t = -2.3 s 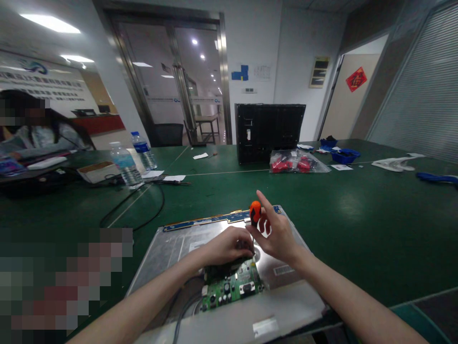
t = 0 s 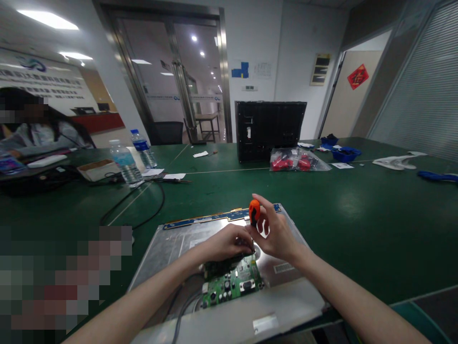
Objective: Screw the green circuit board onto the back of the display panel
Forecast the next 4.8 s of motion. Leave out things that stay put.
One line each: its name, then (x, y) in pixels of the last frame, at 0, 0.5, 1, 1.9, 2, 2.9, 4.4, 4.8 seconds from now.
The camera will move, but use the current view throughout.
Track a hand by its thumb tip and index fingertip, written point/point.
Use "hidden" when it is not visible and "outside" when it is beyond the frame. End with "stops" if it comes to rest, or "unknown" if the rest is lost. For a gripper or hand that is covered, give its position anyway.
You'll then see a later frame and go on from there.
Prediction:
orange and black screwdriver: (254, 219) (258, 218) (259, 217) (258, 220) (257, 219) (257, 220) (263, 238) (263, 238)
left hand: (253, 254)/(255, 254) (253, 254)/(253, 252) (224, 232)/(221, 233) (236, 282)/(245, 289) (242, 287)/(249, 294) (252, 285)/(262, 286) (263, 317)/(268, 295) (264, 319)/(267, 296)
right hand: (250, 228)/(252, 195) (253, 224)/(258, 196) (254, 222)/(259, 195) (252, 224)/(256, 196) (252, 224)/(256, 196) (252, 226)/(254, 199) (257, 244)/(260, 213) (257, 244)/(258, 213)

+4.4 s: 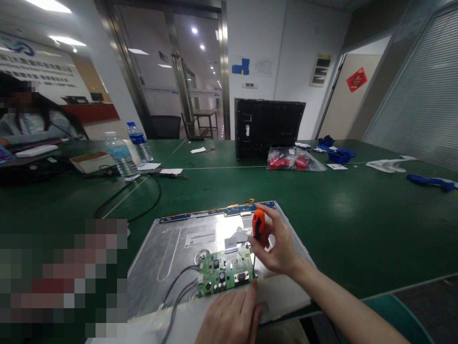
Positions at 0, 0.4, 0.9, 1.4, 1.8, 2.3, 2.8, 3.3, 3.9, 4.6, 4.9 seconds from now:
orange and black screwdriver: (258, 232) (257, 232) (257, 237) (257, 239) stops
right hand: (252, 238)/(255, 208) (252, 238)/(254, 208) (252, 245)/(254, 213) (253, 247)/(256, 216) (252, 246)/(259, 219) (249, 246)/(262, 217) (258, 248)/(257, 219) (258, 250)/(254, 219) (257, 251)/(255, 219) (257, 249)/(255, 219) (255, 246)/(258, 221)

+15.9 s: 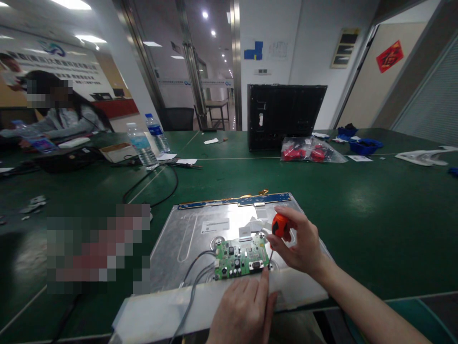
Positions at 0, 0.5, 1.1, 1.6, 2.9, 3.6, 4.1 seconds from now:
right hand: (271, 234)/(274, 211) (276, 235)/(279, 211) (280, 237)/(274, 209) (270, 233)/(276, 215) (274, 232)/(277, 214) (273, 233)/(277, 214) (266, 239)/(270, 214)

